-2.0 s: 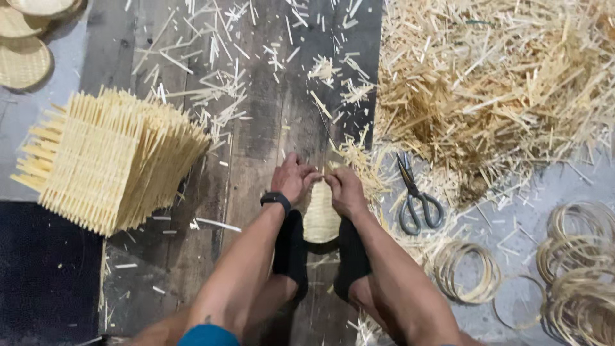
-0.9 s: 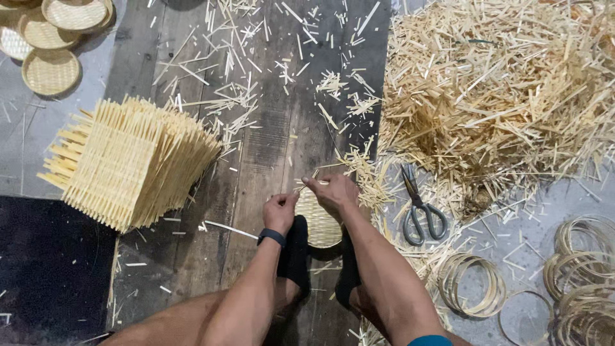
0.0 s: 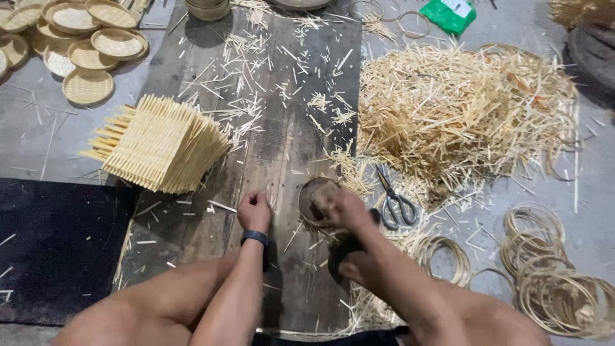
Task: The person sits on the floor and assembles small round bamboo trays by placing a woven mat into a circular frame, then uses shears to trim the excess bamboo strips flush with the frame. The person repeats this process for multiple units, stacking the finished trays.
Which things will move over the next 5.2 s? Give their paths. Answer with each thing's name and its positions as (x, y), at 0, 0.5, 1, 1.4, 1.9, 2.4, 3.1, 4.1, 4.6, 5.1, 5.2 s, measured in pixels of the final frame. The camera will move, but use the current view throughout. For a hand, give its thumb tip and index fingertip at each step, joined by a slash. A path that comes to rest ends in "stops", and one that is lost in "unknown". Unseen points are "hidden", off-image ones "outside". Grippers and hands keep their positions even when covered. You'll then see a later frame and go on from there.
round woven bamboo tray: (318, 200) (315, 191) (322, 191) (330, 190) (334, 189) (335, 189) (338, 194) (333, 195) stops
round dark wooden mold with block handle: (320, 202) (316, 192) (322, 191) (332, 190) (336, 190) (338, 190) (339, 196) (334, 195) (333, 197) (334, 198) (331, 194)
dark metal shears: (392, 197) (392, 197) (392, 197) (392, 190) (390, 219) (374, 205) (364, 196) (382, 197) (368, 199) (366, 196) (372, 197)
left hand: (262, 192)/(259, 194) (261, 190)/(259, 192) (269, 183)/(266, 185) (329, 194)/(307, 183) (348, 207)/(324, 174) (345, 208)/(328, 171) (334, 213)/(335, 175) (342, 207)/(320, 184) (338, 211)/(322, 183) (337, 212)/(327, 178) (341, 209)/(318, 177)
right hand: (332, 211)/(329, 199) (332, 211)/(316, 174) (318, 204)/(318, 175) (383, 196)/(396, 189) (387, 227)/(395, 222) (378, 212)/(385, 213) (374, 209)/(381, 207) (380, 211)/(395, 207) (370, 212)/(383, 212) (371, 210)/(381, 208) (376, 209)/(384, 209)

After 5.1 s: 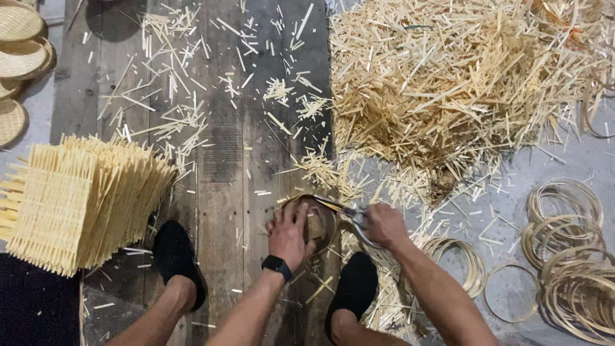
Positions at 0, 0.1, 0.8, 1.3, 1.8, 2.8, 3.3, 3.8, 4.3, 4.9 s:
round woven bamboo tray: (307, 223) (304, 220) (306, 224) (301, 222) (303, 223) (305, 224) (315, 233) (320, 228) (319, 213) (319, 209)
round dark wooden mold with block handle: (309, 224) (305, 220) (308, 225) (304, 223) (305, 224) (306, 224) (315, 237) (322, 229) (321, 210) (319, 207)
dark metal shears: (351, 213) (356, 214) (340, 212) (340, 211) (340, 209) (392, 195) (452, 207) stops
left hand: (315, 241)/(299, 201) (319, 238)/(287, 201) (315, 250)/(297, 201) (317, 236)/(290, 204) (311, 244)/(309, 202) (296, 197)/(287, 194) (310, 203)/(302, 202) (300, 214)/(296, 216) (296, 203)/(294, 209) (306, 225)/(302, 229)
right hand: (359, 224)/(372, 218) (365, 223)/(376, 219) (352, 224)/(367, 215) (353, 224)/(366, 216) (350, 218)/(366, 211) (374, 214)/(385, 208) (333, 216)/(335, 214) (348, 219)/(348, 222) (350, 212)/(348, 216) (344, 216)/(344, 207)

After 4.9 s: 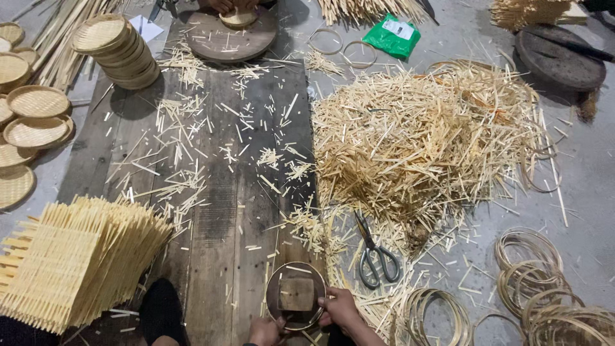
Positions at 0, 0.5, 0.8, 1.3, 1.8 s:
round woven bamboo tray: (296, 296) (294, 275) (301, 270) (303, 267) (277, 275)
round dark wooden mold with block handle: (296, 294) (301, 278) (309, 274) (310, 270) (322, 264)
left hand: (284, 317)/(281, 323) (279, 293)/(273, 289) (296, 268)/(287, 264) (294, 250)/(290, 261) (255, 267)/(251, 265)
right hand: (320, 300)/(320, 292) (310, 287)/(321, 269) (302, 287)/(317, 268) (299, 283)/(313, 266) (328, 273)/(331, 263)

